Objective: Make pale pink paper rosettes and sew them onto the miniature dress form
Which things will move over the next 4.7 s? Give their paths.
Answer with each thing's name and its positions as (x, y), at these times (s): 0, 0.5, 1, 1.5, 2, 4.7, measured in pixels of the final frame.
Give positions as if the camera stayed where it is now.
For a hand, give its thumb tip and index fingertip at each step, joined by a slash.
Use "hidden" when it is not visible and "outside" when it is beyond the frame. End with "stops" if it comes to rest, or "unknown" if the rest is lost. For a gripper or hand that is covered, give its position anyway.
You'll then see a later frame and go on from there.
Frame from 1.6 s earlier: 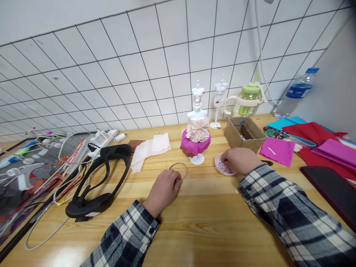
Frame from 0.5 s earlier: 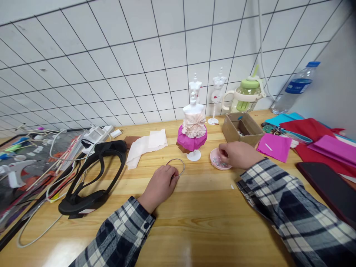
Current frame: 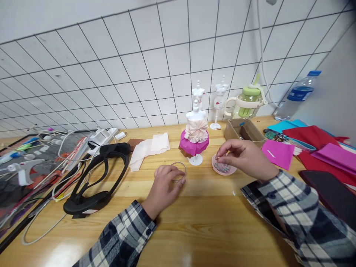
small bead-headed pin: (216, 158) (187, 185) (183, 186) (187, 185) (223, 141) (226, 132)
left hand: (184, 181)/(185, 176) (187, 186)/(194, 186) (184, 183)/(189, 186) (187, 187)/(194, 189) (195, 160)/(192, 152) unknown
right hand: (214, 160)/(217, 158) (189, 186)/(187, 185) (189, 186)/(183, 181) (191, 186)/(189, 187) (226, 141)/(222, 143) (230, 138)/(230, 137)

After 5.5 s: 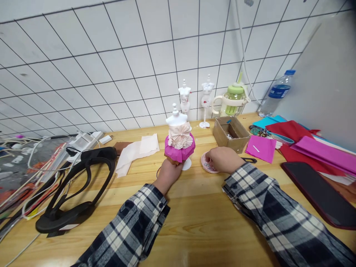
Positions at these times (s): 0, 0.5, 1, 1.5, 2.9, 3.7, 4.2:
right hand: (213, 161)/(210, 162) (218, 155)/(215, 157) (214, 160)/(210, 160) (216, 160)/(215, 161) (215, 161)/(213, 162) (214, 166)/(213, 166) (210, 147)/(209, 148)

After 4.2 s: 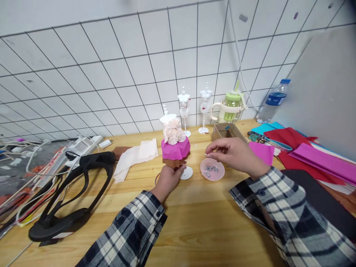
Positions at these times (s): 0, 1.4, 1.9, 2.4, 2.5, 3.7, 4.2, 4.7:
miniature dress form with magenta skirt: (175, 142) hidden (169, 147) (168, 145) (165, 143) (176, 165) stops
right hand: (208, 154)/(207, 155) outside outside (176, 199)/(166, 202) (193, 168)/(189, 167) (189, 165)/(184, 164) (188, 163)/(183, 164) (191, 171)/(185, 169)

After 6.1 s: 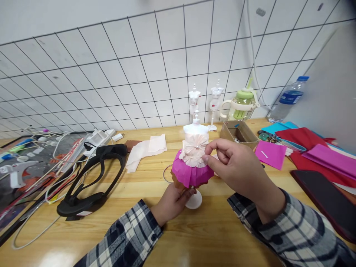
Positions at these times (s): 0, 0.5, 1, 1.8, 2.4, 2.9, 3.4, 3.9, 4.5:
miniature dress form with magenta skirt: (193, 161) (194, 159) (195, 161) (183, 153) (185, 154) (190, 159) (192, 161) (192, 159) (187, 159)
tiny pale pink rosette: hidden hidden hidden (210, 145) (205, 168) stops
left hand: (192, 190)/(195, 190) (192, 188)/(194, 190) (192, 189)/(195, 191) (188, 181)/(191, 185) (190, 183)/(191, 179) (191, 186)/(192, 184) (191, 187)/(192, 187) (191, 189)/(192, 189) (190, 187)/(192, 185)
right hand: (207, 157)/(209, 158) (208, 156)/(210, 156) (210, 155)/(211, 155) (217, 145)/(219, 148) (201, 154)/(206, 141) (199, 156)/(212, 150) (200, 156)/(214, 153) (202, 157)/(195, 152) (201, 161)/(191, 153)

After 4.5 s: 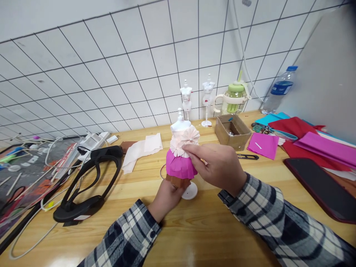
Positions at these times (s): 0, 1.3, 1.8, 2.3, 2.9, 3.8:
miniature dress form with magenta skirt: (182, 156) (175, 151) (179, 155) stops
right hand: (194, 156)/(184, 149) (206, 138)/(195, 126) (198, 147)/(199, 145) (199, 144)/(194, 138) (194, 150)/(190, 150) (191, 152)/(187, 151)

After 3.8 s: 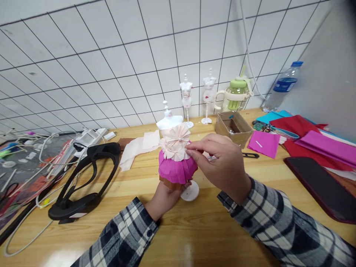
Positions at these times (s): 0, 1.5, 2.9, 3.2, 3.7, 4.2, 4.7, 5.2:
miniature dress form with magenta skirt: (177, 155) (175, 151) (182, 141) stops
left hand: (189, 183)/(189, 181) (187, 181)/(187, 177) (183, 162)/(185, 158) (184, 162)/(185, 156) (184, 162)/(185, 158) (183, 163)/(184, 158) (185, 161)/(185, 156) (189, 164)/(191, 160)
right hand: (190, 151)/(186, 149) (209, 133)/(203, 132) (219, 152)/(215, 153) (217, 150)/(212, 152) (218, 148)/(215, 153) (219, 153)/(214, 153) (209, 146)/(207, 141) (219, 132)/(221, 131)

